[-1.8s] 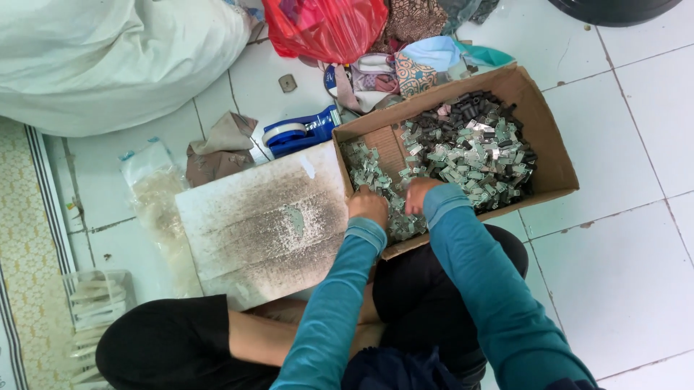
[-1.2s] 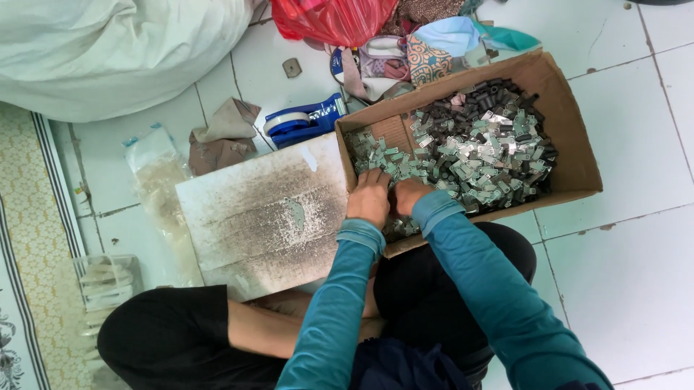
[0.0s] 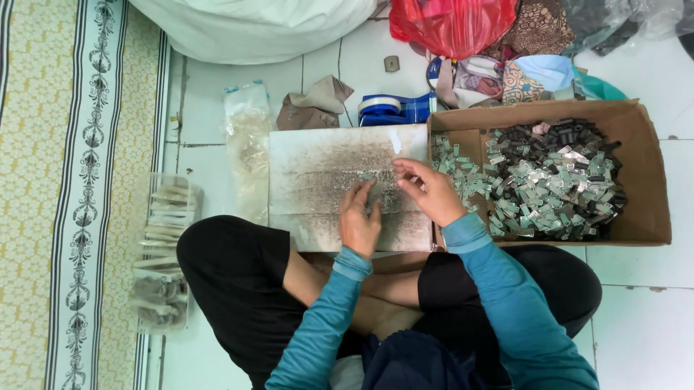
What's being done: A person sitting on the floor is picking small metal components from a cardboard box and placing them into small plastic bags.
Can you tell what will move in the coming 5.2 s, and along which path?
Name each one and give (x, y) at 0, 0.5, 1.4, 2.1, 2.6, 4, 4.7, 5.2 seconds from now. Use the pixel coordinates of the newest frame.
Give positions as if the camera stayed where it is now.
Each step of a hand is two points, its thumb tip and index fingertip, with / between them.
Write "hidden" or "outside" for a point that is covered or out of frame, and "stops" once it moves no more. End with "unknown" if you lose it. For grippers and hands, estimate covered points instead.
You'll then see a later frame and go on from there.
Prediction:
small metal plate: hidden hidden (459, 176) (372, 188) hidden hidden hidden hidden
small metal plate: hidden hidden hidden hidden hidden hidden (466, 193) (424, 196)
left hand: (378, 201)/(374, 181) (453, 194)/(466, 183) (451, 183)/(456, 171) (371, 198)/(373, 181) (464, 200)/(474, 192) (445, 176)/(458, 165) (448, 200)/(462, 194) (411, 211)/(421, 201)
right hand: (399, 183)/(394, 162) (468, 181)/(467, 172) (463, 191)/(459, 169) (430, 180)/(423, 162) (466, 220)/(459, 219) (462, 190)/(460, 189) (476, 198)/(470, 193) (432, 195)/(426, 192)

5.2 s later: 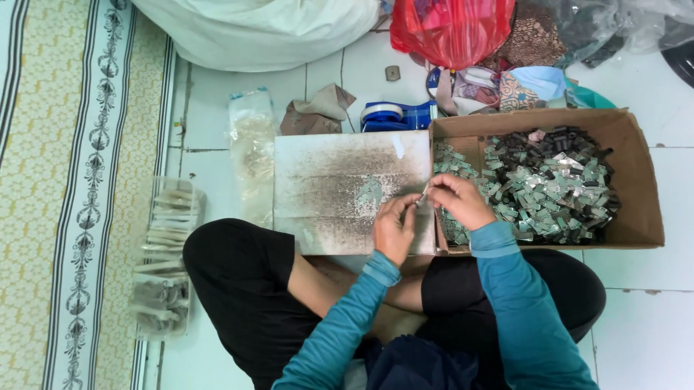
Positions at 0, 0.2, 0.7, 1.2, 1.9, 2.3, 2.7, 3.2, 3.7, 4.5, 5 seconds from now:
small metal plate: (424, 193) (386, 189) (366, 189) hidden hidden hidden hidden hidden hidden hidden hidden
small metal plate: hidden hidden hidden hidden hidden hidden hidden (459, 164) (443, 167) hidden hidden
left hand: (412, 207)/(421, 197) (370, 207)/(377, 194) (356, 205)/(362, 188) (356, 211)/(366, 193) (455, 209)/(451, 208) (447, 215)/(442, 212) (445, 213)/(442, 212) (443, 207)/(443, 205) (443, 180)/(441, 160) (449, 189)/(453, 169) (445, 176)/(448, 162)
right hand: (431, 192)/(426, 189) (397, 189)/(393, 181) (397, 202)/(381, 195) (395, 202)/(379, 195) (464, 168)/(458, 156) (444, 177)/(435, 169) (462, 170)/(452, 165) (457, 170)/(451, 164) (451, 163)/(445, 155) (464, 177)/(459, 173) (464, 179)/(463, 168)

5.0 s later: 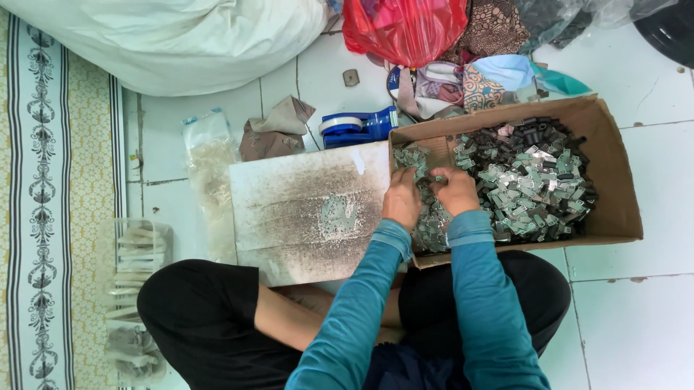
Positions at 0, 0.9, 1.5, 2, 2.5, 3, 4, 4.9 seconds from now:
small metal plate: (436, 179) (369, 190) hidden hidden hidden hidden hidden hidden
small metal plate: hidden hidden hidden (422, 178) (346, 210) hidden hidden hidden
left hand: (414, 186)/(416, 170) (348, 209)/(354, 196) (411, 190)/(411, 165) (411, 180)/(405, 154) (324, 211)/(325, 192) (415, 199)/(422, 184) (409, 199)/(416, 188) (408, 193)/(412, 183)
right hand: (433, 187)/(432, 175) (376, 197)/(369, 186) (416, 177)/(415, 170) (421, 180)/(420, 179) (362, 217)/(359, 211) (442, 167)/(443, 162) (418, 186)/(419, 189) (432, 198)/(427, 188)

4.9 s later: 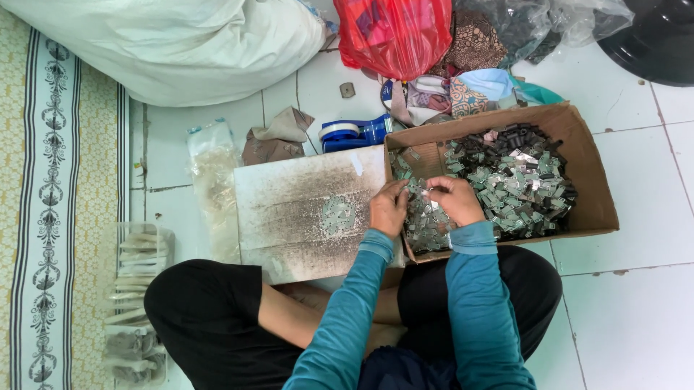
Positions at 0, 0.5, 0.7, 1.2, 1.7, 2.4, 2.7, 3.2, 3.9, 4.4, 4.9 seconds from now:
small metal plate: (424, 192) (418, 194) (413, 192) (419, 180) (397, 193) hidden hidden hidden hidden hidden hidden
small metal plate: hidden hidden hidden hidden hidden hidden hidden hidden (411, 159) (350, 197) hidden
left hand: (404, 190)/(408, 181) (410, 195)/(410, 194) (410, 196)/(411, 193) (414, 197)/(412, 195) (399, 204)/(399, 205) (428, 199)/(433, 189) (423, 209)/(420, 196) (420, 205)/(424, 202) (391, 199)/(396, 186) (322, 226)/(323, 214) (208, 204)/(211, 192)
right hand: (427, 195)/(422, 186) (423, 195)/(420, 189) (417, 196)/(415, 189) (423, 183)/(420, 180) (397, 188)/(398, 181) (445, 167)/(446, 161) (427, 176)/(429, 164) (410, 167)/(411, 160) (412, 168)/(412, 157) (357, 202)/(353, 195) (258, 203)/(255, 197)

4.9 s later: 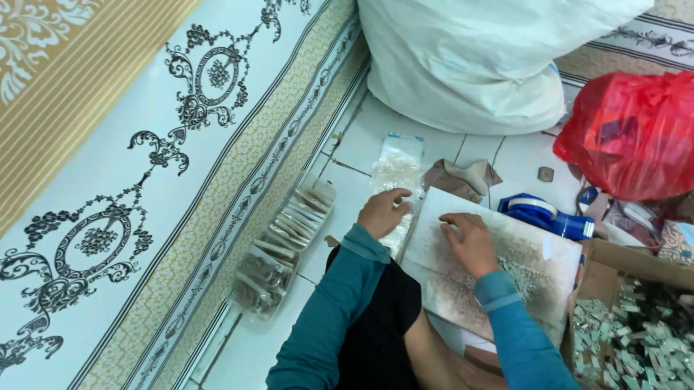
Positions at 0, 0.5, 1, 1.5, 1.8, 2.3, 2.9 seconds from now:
small clear plastic bag: hidden (393, 186) (394, 187) (395, 174) (462, 177) (482, 247) (506, 248)
left hand: (410, 203)/(409, 193) (369, 203)/(366, 191) (369, 199)/(370, 197) (376, 163)/(378, 164) (429, 176)/(441, 170) (460, 237)/(449, 221) (510, 246)/(509, 241)
right hand: (444, 224)/(441, 218) (391, 218)/(392, 221) (393, 216)/(394, 219) (409, 215)/(406, 207) (462, 238)/(451, 220) (511, 284)/(507, 286) (520, 255)/(526, 259)

